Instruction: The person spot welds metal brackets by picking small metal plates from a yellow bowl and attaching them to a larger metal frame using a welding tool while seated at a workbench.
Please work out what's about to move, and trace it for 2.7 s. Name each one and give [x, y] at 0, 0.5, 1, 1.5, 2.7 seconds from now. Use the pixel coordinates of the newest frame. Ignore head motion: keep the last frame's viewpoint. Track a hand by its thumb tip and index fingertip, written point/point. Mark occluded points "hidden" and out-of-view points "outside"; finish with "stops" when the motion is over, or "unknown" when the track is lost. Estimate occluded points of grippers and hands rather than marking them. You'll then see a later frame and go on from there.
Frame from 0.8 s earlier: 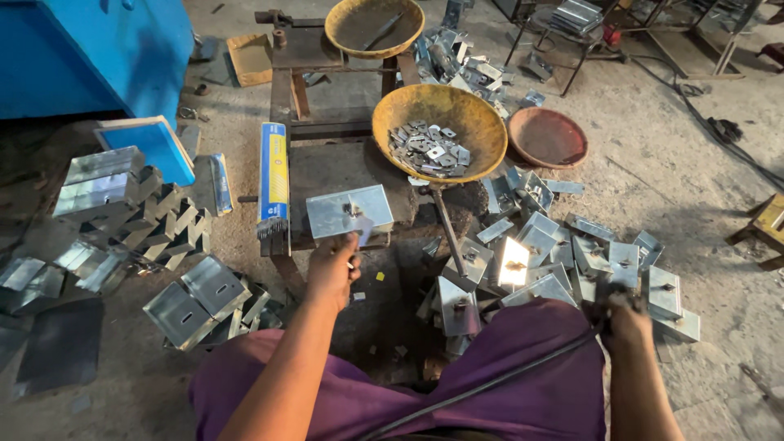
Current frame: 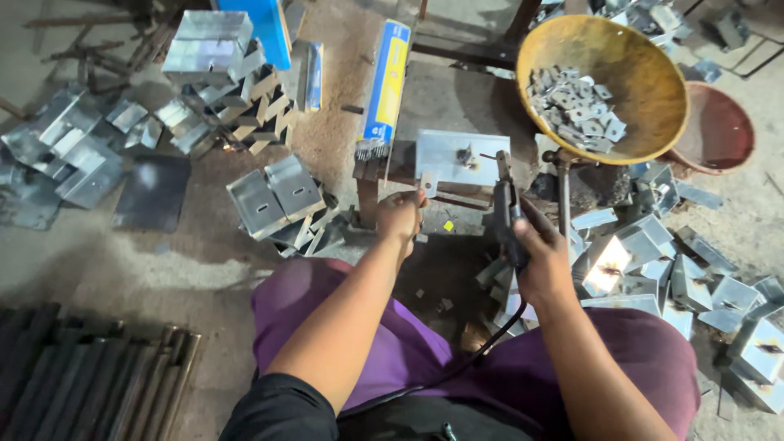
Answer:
black welding electrode holder with cable: [508, 214] [466, 213] [460, 214] [461, 215] [458, 222]
right hand: [518, 224]/[518, 201] [450, 246]/[480, 209] [445, 245]/[473, 211] [445, 244]/[473, 206] [450, 248]/[467, 234]

